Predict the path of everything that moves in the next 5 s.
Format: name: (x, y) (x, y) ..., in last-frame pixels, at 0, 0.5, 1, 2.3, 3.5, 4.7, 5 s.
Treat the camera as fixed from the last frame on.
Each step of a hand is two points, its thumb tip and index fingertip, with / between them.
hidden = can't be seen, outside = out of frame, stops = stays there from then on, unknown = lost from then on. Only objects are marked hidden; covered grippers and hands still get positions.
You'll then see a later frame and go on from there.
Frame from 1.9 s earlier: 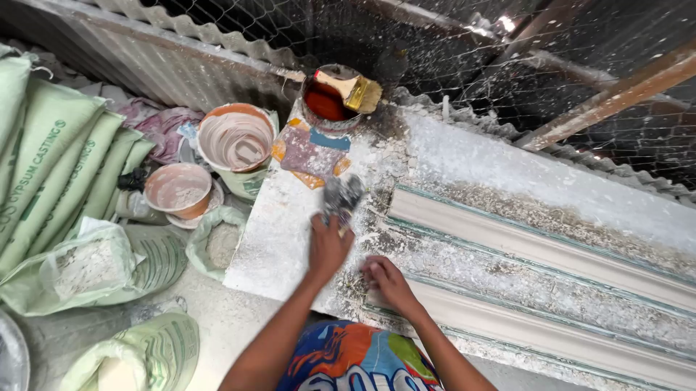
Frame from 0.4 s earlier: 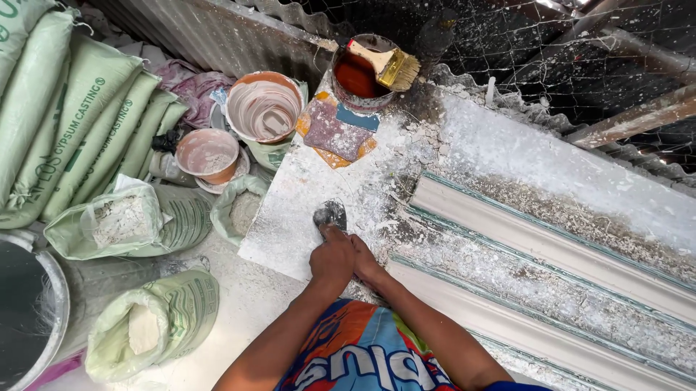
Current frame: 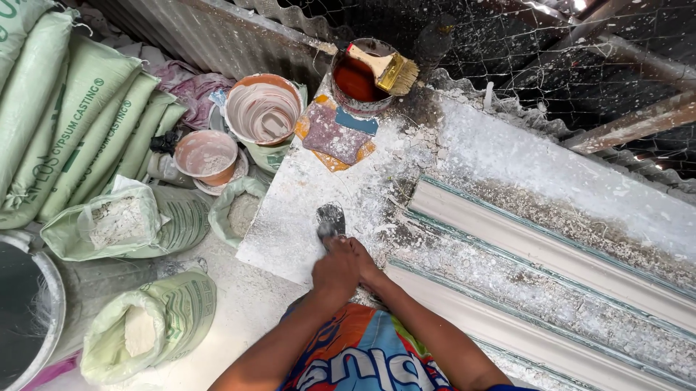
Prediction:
putty knife with black and blue handle: (327, 234) (327, 216) (333, 216) (334, 224) (342, 213) (331, 214) (335, 210)
putty knife with purple and yellow handle: (338, 227) (338, 216) (346, 212) (344, 214) (335, 209) (347, 219) (350, 222)
left hand: (347, 258)/(333, 235) (346, 237)/(329, 218) (362, 238)/(347, 224) (344, 253)/(340, 229) (359, 237)/(352, 219) (345, 240)/(337, 215) (343, 246)/(337, 208)
right hand: (340, 244)/(342, 248) (336, 248)/(339, 248) (349, 240)/(348, 243) (343, 242)/(353, 215) (341, 254)/(354, 220) stops

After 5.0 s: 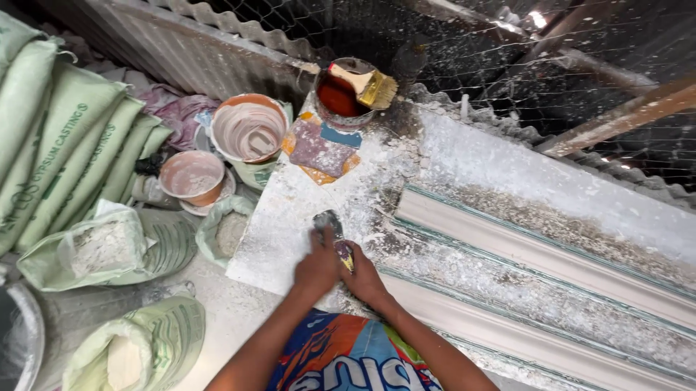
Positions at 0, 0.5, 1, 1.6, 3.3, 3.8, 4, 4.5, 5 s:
putty knife with black and blue handle: (324, 229) (324, 157) (309, 166) stops
putty knife with purple and yellow handle: (340, 241) (352, 236) (367, 215) (362, 159) (309, 192) stops
green hand brush: hidden hidden hidden outside outside outside outside (588, 317) (510, 299)
left hand: (335, 265)/(326, 227) (316, 177)/(319, 157) (387, 232)/(380, 218) (400, 184)/(399, 163) outside outside outside (580, 330)/(571, 308) (503, 296)/(493, 303)
right hand: (338, 263)/(344, 241) (362, 257)/(359, 245) (375, 250)/(379, 228) (495, 274)/(494, 262) unknown

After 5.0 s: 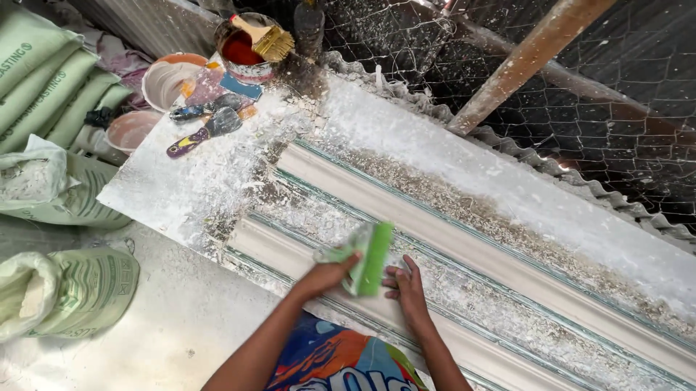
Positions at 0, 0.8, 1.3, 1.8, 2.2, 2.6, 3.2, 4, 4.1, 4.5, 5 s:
green hand brush: (362, 258) (214, 144) (297, 192) (275, 183) (255, 115) (288, 96) (337, 111) (354, 132) (371, 145) (316, 153) (322, 107)
left hand: (350, 251)/(351, 265) (228, 156)/(216, 130) (292, 189)/(298, 183) (275, 181)/(279, 144) (256, 118)/(262, 98) (291, 95)/(289, 105) (340, 98)/(340, 100) (352, 139)/(361, 117) (367, 139)/(374, 122) (323, 147)/(314, 140) (340, 115)/(342, 97)
right hand: (401, 271)/(402, 257) (400, 283)/(406, 274) (387, 274)/(393, 266) (364, 265)/(365, 257) (353, 258)/(353, 246) (372, 274)/(374, 262) (370, 270)/(374, 260) (379, 273)/(381, 266) (380, 274)/(381, 267) (375, 271)/(375, 265) (381, 272)/(379, 266)

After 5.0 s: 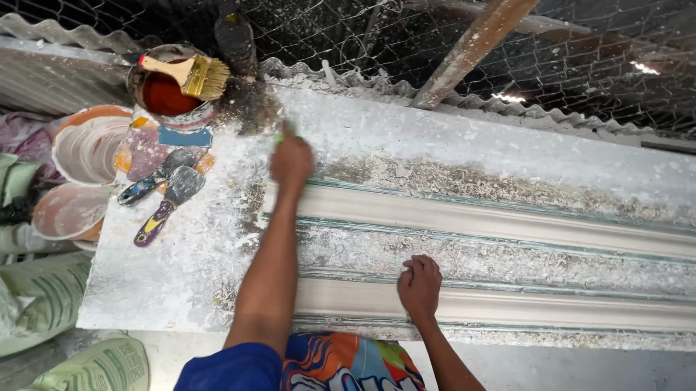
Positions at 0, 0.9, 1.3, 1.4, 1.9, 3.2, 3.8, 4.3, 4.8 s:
green hand brush: (283, 141) (444, 156) (329, 134) (372, 149) (343, 157) (443, 169) (345, 104) (490, 150) (360, 196)
left hand: (306, 143)/(297, 121) (445, 161)/(443, 147) (344, 136)/(338, 123) (390, 153)/(382, 144) (349, 152)/(335, 143) (439, 162)/(437, 175) (351, 114)/(341, 120) (497, 157)/(485, 165) (374, 206)/(369, 203)
right hand: (409, 271)/(403, 266) (410, 280)/(405, 270) (531, 292)/(533, 279) (533, 289)/(535, 278) (522, 280)/(523, 272) (530, 273)/(532, 263) (522, 206)/(524, 199) (526, 203)/(524, 196) (517, 200)/(516, 195)

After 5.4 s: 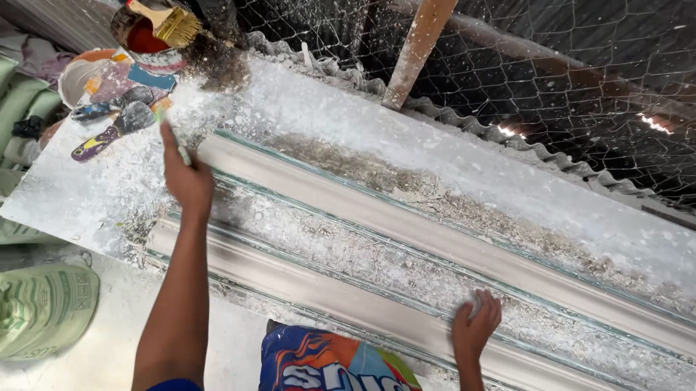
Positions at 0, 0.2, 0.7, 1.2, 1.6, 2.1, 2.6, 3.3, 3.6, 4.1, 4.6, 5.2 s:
green hand brush: (177, 144) (288, 201) (202, 173) (358, 262) (175, 209) (212, 220) (122, 241) (42, 271) (126, 251) (61, 226) (295, 338) outside
left hand: (197, 152)/(174, 127) (300, 222)/(289, 187) (204, 174)/(187, 161) (347, 257)/(345, 219) (178, 207)/(176, 204) (202, 221)/(203, 213) (113, 243)/(119, 234) (37, 272)/(56, 266) (140, 272)/(121, 232) (49, 235)/(35, 218) (283, 332)/(287, 301) (405, 386)/(403, 341)
right hand: (468, 304)/(478, 290) (442, 293)/(451, 278) (442, 295)/(452, 280) (434, 303)/(441, 286) (431, 299)/(438, 284) (423, 292)/(430, 278) (399, 301)/(407, 289) (339, 338)/(353, 323) (315, 334)/(327, 317) (337, 360)/(348, 352) (367, 359)/(354, 349) (472, 385)/(446, 372)

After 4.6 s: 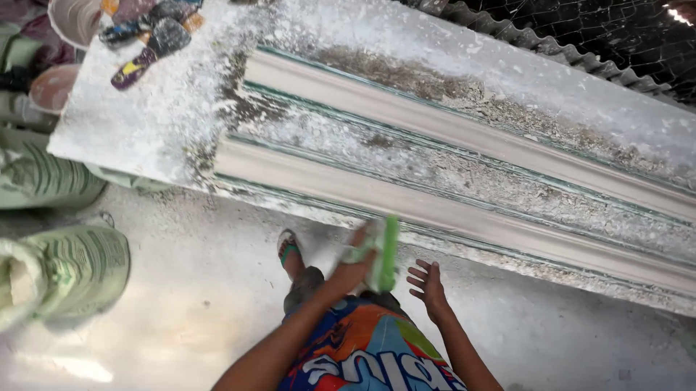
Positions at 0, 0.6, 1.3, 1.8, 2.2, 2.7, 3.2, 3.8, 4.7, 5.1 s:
green hand brush: (377, 253) (491, 277) (512, 276) (329, 184) (386, 175) (450, 221) (239, 126) (381, 124) (354, 83) (531, 149)
left hand: (366, 250)/(360, 225) (485, 272)/(475, 238) (506, 276)/(502, 242) (323, 193)/(315, 183) (376, 181)/(362, 163) (443, 204)/(432, 181) (258, 132)/(243, 131) (383, 124)/(367, 102) (352, 75)/(333, 51) (534, 134)/(525, 111)
right hand: (436, 264)/(416, 262) (520, 273)/(492, 269) (537, 272)/(508, 266) (498, 270)/(490, 275) (495, 209)/(490, 199) (484, 208)/(486, 196) (488, 206)/(490, 195) (485, 204)/(488, 195) (520, 209)/(535, 198) (523, 212)/(535, 202)

